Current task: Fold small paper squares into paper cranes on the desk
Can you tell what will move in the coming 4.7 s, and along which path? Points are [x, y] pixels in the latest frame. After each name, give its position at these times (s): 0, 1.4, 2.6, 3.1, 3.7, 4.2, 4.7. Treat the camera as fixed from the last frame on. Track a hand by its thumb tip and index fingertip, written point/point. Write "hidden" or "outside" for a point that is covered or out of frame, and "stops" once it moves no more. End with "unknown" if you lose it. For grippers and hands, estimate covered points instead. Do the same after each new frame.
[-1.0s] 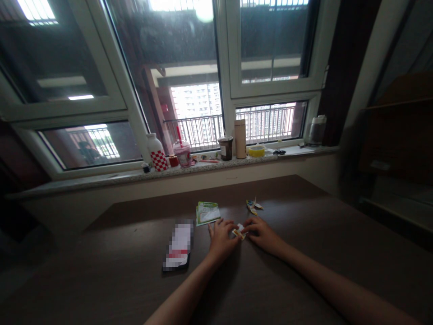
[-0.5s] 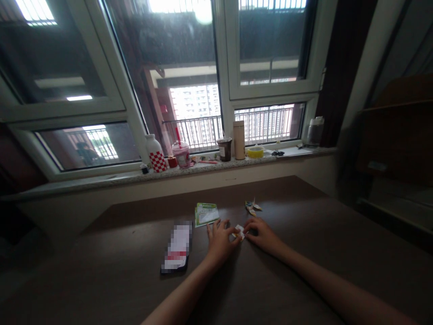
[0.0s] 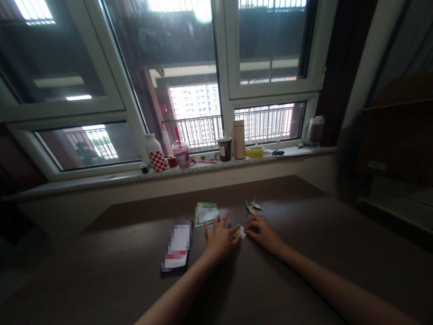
left hand: [242, 236]/[240, 226] [243, 236]/[239, 223] [242, 235]/[240, 223] [241, 234]/[239, 224] [239, 235]/[239, 226] [240, 236]/[238, 237] [238, 234]/[238, 226]

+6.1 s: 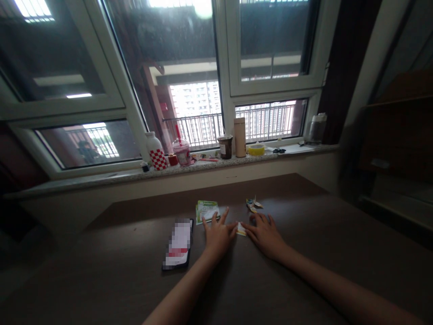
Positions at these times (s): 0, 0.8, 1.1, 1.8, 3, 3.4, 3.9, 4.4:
right hand: [247, 231]/[240, 223] [247, 230]/[247, 226] [247, 229]/[246, 226] [246, 229]/[248, 229] [246, 230]/[243, 231] [246, 231]/[241, 229] [243, 231]/[238, 225] [245, 230]/[237, 223]

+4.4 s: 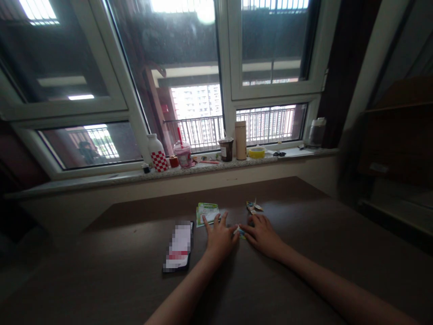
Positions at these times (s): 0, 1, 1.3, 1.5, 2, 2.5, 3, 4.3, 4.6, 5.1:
left hand: [239, 232]/[239, 226] [238, 232]/[238, 224] [239, 233]/[240, 226] [239, 234]/[239, 233] [238, 234]/[237, 237] [238, 234]/[235, 233] [240, 236]/[240, 230] [244, 240]/[239, 230] [243, 237]/[240, 230] [242, 235]/[241, 231]
right hand: [246, 234]/[238, 226] [246, 232]/[242, 225] [245, 235]/[238, 231] [245, 235]/[238, 231] [246, 235]/[238, 231] [248, 235]/[243, 234] [252, 233]/[244, 230] [255, 230]/[245, 228] [254, 229]/[245, 227] [251, 229]/[246, 230]

